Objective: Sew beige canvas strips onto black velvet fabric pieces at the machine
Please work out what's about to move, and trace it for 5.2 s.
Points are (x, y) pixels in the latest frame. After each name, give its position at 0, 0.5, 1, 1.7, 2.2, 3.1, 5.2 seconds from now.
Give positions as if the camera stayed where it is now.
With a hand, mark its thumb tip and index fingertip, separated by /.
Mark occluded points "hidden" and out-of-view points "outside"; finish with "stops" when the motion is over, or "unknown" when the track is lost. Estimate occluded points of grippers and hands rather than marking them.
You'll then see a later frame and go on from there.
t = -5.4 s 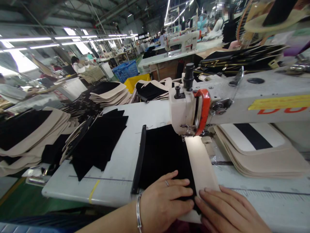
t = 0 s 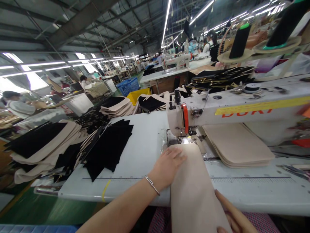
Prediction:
black velvet piece with zipper: (108, 146) (108, 146) (106, 145) (135, 178) (167, 199) (170, 181) (166, 159)
beige canvas panel: (193, 191) (192, 182) (192, 182) (193, 182) (197, 184) (202, 188) (193, 160)
left hand: (181, 164)/(187, 157) (182, 157)/(185, 150) (126, 144)/(126, 140) (141, 154)/(142, 151) (159, 152)/(156, 150) (176, 144)/(177, 145) (184, 198)/(192, 192)

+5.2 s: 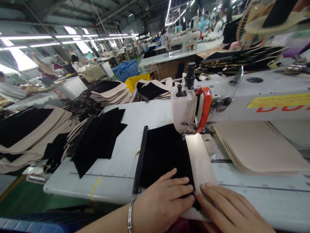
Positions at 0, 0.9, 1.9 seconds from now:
black velvet piece with zipper: (166, 161) (164, 133) (162, 121)
beige canvas panel: (199, 162) (194, 142) (192, 138)
left hand: (187, 210)/(196, 201) (183, 167)/(189, 164) (181, 147)/(184, 147)
right hand: (210, 217)/(199, 196) (197, 181)/(191, 165) (189, 161)/(187, 144)

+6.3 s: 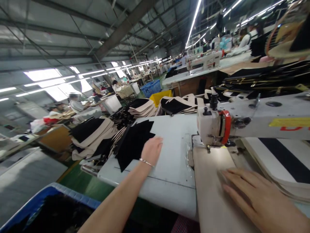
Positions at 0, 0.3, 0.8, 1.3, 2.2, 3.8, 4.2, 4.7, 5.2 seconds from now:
black velvet piece with zipper: (133, 142) (135, 137) (132, 137) (121, 136) (202, 202) (199, 192) (198, 196) (198, 187) (194, 163)
beige canvas panel: (223, 191) (222, 191) (224, 193) (225, 197) (241, 211) (234, 195) (236, 201) (235, 194) (228, 175)
left hand: (163, 146)/(164, 141) (141, 148)/(140, 143) (145, 148)/(142, 142) (135, 133)/(137, 128) (202, 159)/(206, 149) outside/(227, 227) outside (219, 205)/(225, 186) (219, 212)/(226, 207)
right hand: (230, 193)/(223, 178) (217, 180)/(213, 163) (218, 180)/(213, 162) (216, 174)/(211, 159) (218, 169)/(214, 156) outside/(229, 208) outside unknown

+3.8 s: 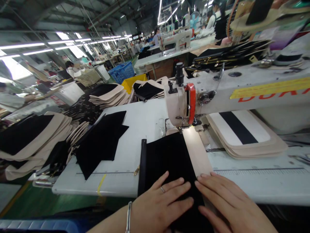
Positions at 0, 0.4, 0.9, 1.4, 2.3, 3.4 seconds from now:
black velvet piece with zipper: (169, 178) (169, 182) (168, 173) (164, 149) (159, 123) (159, 113)
beige canvas panel: (200, 168) (201, 172) (201, 167) (195, 152) (189, 133) (188, 129)
left hand: (179, 227)/(194, 199) (169, 226)/(191, 211) (188, 181)/(193, 163) (188, 188)/(194, 181) (178, 147)/(182, 147) (174, 134)/(180, 134)
right hand: (204, 206)/(196, 182) outside/(203, 212) unknown

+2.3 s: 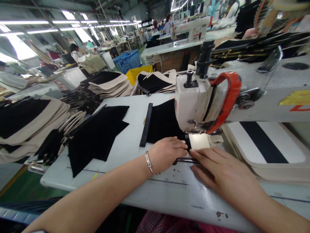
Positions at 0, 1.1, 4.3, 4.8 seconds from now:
black velvet piece with zipper: (164, 124) (164, 112) hidden hidden
beige canvas panel: (265, 145) (265, 145) (199, 200) (198, 192)
left hand: (182, 155)/(187, 155) (179, 137)/(185, 138) (189, 160)/(192, 151) (187, 150)/(191, 143)
right hand: (197, 168)/(192, 154) (193, 153)/(190, 141) unknown

